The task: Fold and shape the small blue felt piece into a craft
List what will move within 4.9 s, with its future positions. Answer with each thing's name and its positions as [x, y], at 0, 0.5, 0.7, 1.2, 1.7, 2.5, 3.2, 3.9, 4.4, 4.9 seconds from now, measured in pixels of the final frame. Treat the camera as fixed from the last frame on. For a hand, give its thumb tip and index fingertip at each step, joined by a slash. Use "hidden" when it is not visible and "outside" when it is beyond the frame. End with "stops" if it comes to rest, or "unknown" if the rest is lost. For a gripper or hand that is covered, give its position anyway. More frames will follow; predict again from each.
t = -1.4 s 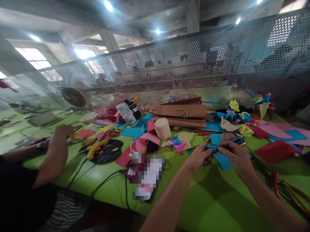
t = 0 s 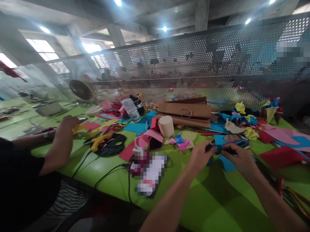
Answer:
small dark blue folded piece: [217, 148] [216, 148] [217, 148] [220, 150] [219, 149] [218, 146] [218, 146] [204, 145] [214, 150] [178, 149]
left hand: [217, 148]/[213, 151] [215, 148]/[214, 153] [218, 149]/[216, 154] [219, 154]/[219, 157] [216, 147]/[215, 153] [217, 146]/[212, 144] [219, 148]/[217, 149] [213, 149]/[212, 148] [217, 152]/[214, 155] [183, 150]/[183, 154]
right hand: [220, 150]/[221, 150] [218, 151]/[220, 149] [221, 149]/[223, 149] [221, 148]/[223, 149] [226, 147]/[227, 146] [224, 147]/[224, 144] [224, 147]/[224, 149] [227, 145]/[225, 144] [219, 151]/[220, 151] [210, 160]/[209, 155]

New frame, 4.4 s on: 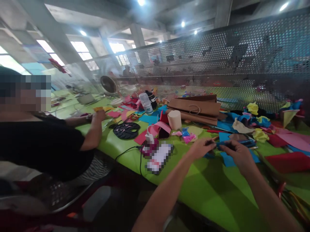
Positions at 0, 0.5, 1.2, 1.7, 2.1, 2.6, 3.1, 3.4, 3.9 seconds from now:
small dark blue folded piece: [216, 144] [183, 140] [188, 141] [189, 146] stops
larger blue folded felt piece: [209, 155] [209, 155] [209, 155] [213, 143] [216, 136] [218, 139] [217, 141] [215, 141] [218, 169]
left hand: [217, 146]/[215, 149] [187, 141]/[187, 145] [192, 140]/[192, 138] unknown
right hand: [220, 145]/[221, 146] [211, 153]/[211, 149] [217, 147]/[216, 147] [225, 143]/[226, 142] [224, 142]/[227, 142] [228, 141]/[229, 137] [228, 142]/[229, 134] [229, 144]/[225, 142] [234, 180]/[221, 170]

